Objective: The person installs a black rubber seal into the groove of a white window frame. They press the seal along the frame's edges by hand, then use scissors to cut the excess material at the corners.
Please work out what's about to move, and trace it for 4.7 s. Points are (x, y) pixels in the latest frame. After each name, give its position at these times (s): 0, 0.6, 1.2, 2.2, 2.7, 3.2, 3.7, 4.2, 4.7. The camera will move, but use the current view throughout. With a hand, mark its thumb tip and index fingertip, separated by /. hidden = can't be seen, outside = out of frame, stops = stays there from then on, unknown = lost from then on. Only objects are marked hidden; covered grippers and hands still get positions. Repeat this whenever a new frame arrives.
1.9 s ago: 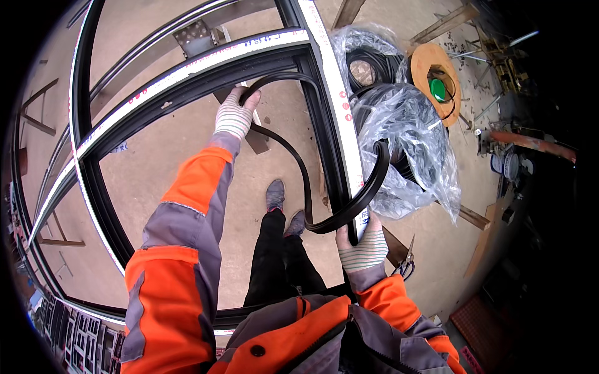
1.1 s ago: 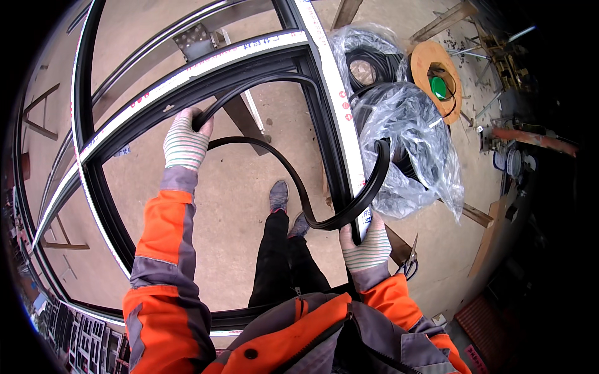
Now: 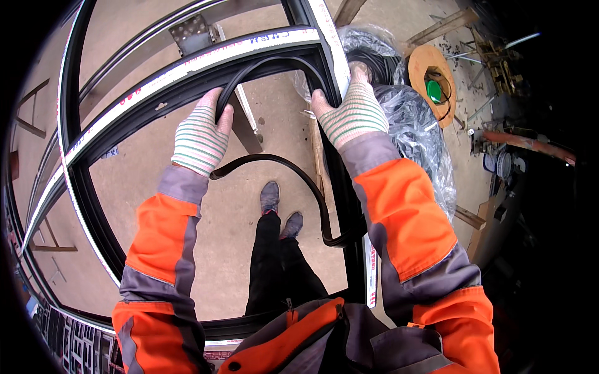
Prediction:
black rubber seal strip: (267, 157) (277, 140) (298, 129) (300, 134) (302, 135) (299, 136) (291, 143) (291, 143) (284, 146)
left hand: (228, 107)/(219, 89) (270, 85)/(262, 64) (284, 80)/(277, 60) (301, 94)/(294, 67) (304, 96)/(300, 64) (306, 97)/(304, 66) (304, 94)/(302, 63) (305, 92)/(307, 62) (309, 90)/(313, 58)
right hand: (319, 94)/(353, 74) (318, 87)/(351, 72) (319, 90)/(353, 71) (319, 90)/(352, 64) (320, 89)/(352, 67) (323, 91)/(354, 72) (318, 84)/(351, 73) (324, 84)/(355, 76) (324, 67)/(358, 59)

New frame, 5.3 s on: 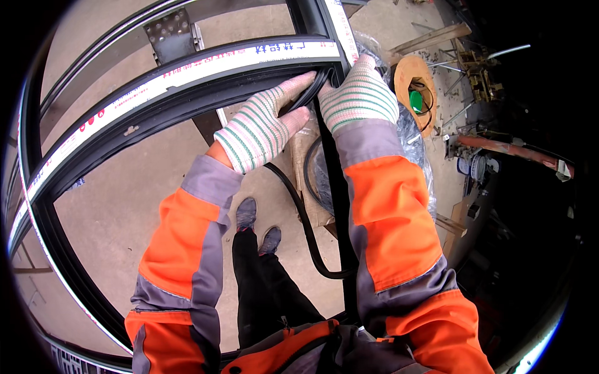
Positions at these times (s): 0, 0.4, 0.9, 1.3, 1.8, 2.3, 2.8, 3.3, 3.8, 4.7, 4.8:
black rubber seal strip: (284, 178) (284, 179) (290, 177) (291, 177) (300, 172) (296, 163) (279, 167) (282, 154) (277, 156) stops
left hand: (308, 114)/(313, 77) (302, 111)/(308, 74) (297, 109)/(304, 72) (299, 105)/(299, 74) (300, 97)/(287, 82) (275, 103)/(264, 81) (259, 90)/(230, 101) (256, 96)/(228, 97) (255, 83)/(250, 26) (277, 77)/(274, 30) (277, 77)/(273, 30)

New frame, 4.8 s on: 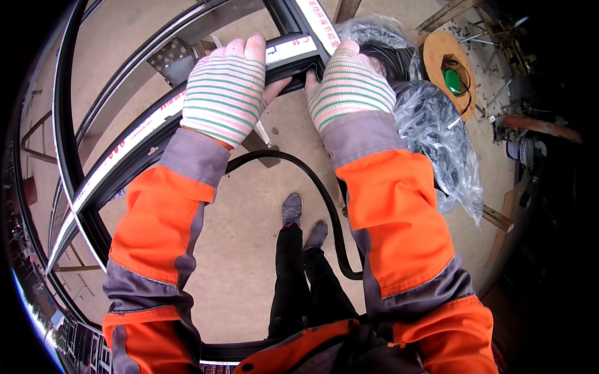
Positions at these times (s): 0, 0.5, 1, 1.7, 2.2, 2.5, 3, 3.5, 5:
black rubber seal strip: (285, 156) (284, 158) (287, 156) (287, 157) (289, 164) (285, 165) (279, 163) (282, 162) (268, 165)
left hand: (275, 81)/(255, 37) (276, 81)/(259, 36) (279, 82)/(257, 38) (290, 80)/(256, 40) (299, 80)/(257, 41) (285, 82)/(256, 41) (259, 89)/(228, 48) (265, 88)/(232, 47) (235, 124)/(220, 113)
right hand: (311, 72)/(345, 58) (310, 72)/(345, 58) (310, 72)/(342, 58) (318, 97)/(348, 69) (321, 95)/(349, 68) (319, 97)/(348, 70) (318, 96)/(345, 71) (314, 98)/(343, 73) (314, 72)/(348, 52)

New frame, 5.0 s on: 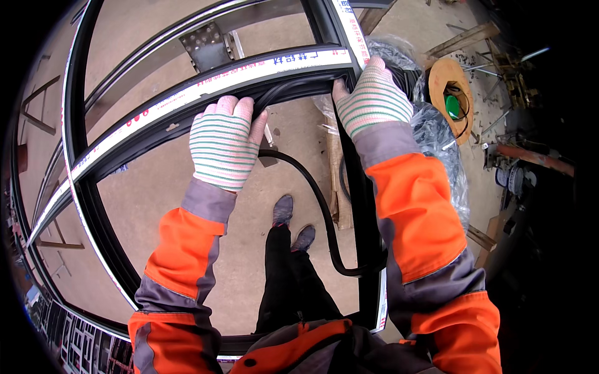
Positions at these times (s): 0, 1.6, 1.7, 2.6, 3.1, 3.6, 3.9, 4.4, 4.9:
black rubber seal strip: (285, 158) (258, 166) (258, 167) (241, 196) (232, 201) (232, 193) (229, 200) (236, 196) (237, 201)
left hand: (260, 116)/(250, 102) (211, 152)/(197, 142) (209, 151)/(197, 141) (192, 131)/(179, 126) (191, 127)/(179, 132) (194, 126)/(181, 129) (193, 126)/(181, 131) (194, 126)/(179, 127) (194, 123)/(181, 126)
right hand: (340, 81)/(372, 69) (343, 79)/(379, 73) (343, 79)/(379, 73) (319, 85)/(338, 33) (252, 94)/(249, 50) (255, 91)/(255, 56) (263, 93)/(253, 52) (285, 88)/(272, 46) (284, 84)/(281, 46)

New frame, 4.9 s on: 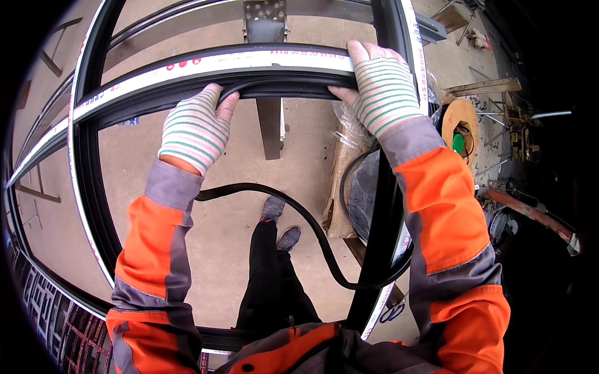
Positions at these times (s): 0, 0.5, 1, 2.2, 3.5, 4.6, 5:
black rubber seal strip: (258, 188) (243, 186) (242, 184) (216, 199) (205, 204) stops
left hand: (233, 94)/(214, 93) (236, 92)/(216, 94) (242, 92)/(213, 91) (179, 107)/(163, 118) (184, 101)/(166, 119) (185, 99)/(164, 119) (185, 96)/(165, 116)
right hand: (335, 84)/(346, 48) (264, 87)/(276, 38) (266, 83)/(279, 39) (309, 83)/(315, 40) (246, 83)/(250, 44) (213, 87)/(216, 46) (209, 88)/(215, 46)

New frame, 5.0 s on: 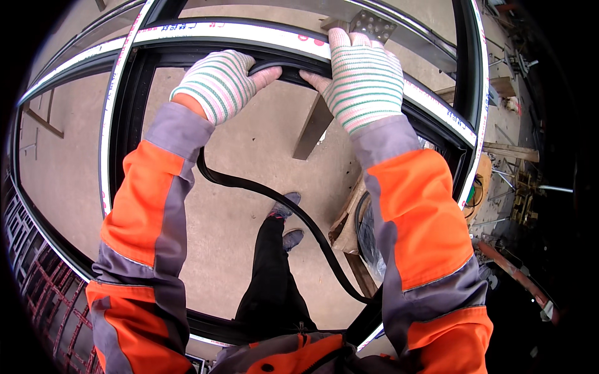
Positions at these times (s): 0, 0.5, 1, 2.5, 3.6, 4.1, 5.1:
black rubber seal strip: (257, 188) (256, 190) (265, 190) (177, 240) (162, 205) (168, 208) (174, 211)
left hand: (278, 71)/(241, 81) (278, 71)/(241, 84) (273, 72)/(241, 81) (160, 120)/(156, 126) (172, 102)/(171, 115) (177, 99)/(171, 102) (181, 98)/(173, 110)
right hand: (307, 74)/(332, 37) (301, 72)/(326, 41) (403, 115)/(431, 82) (415, 118)/(441, 90) (283, 63)/(305, 25) (268, 62)/(293, 15) (238, 55)/(260, 13)

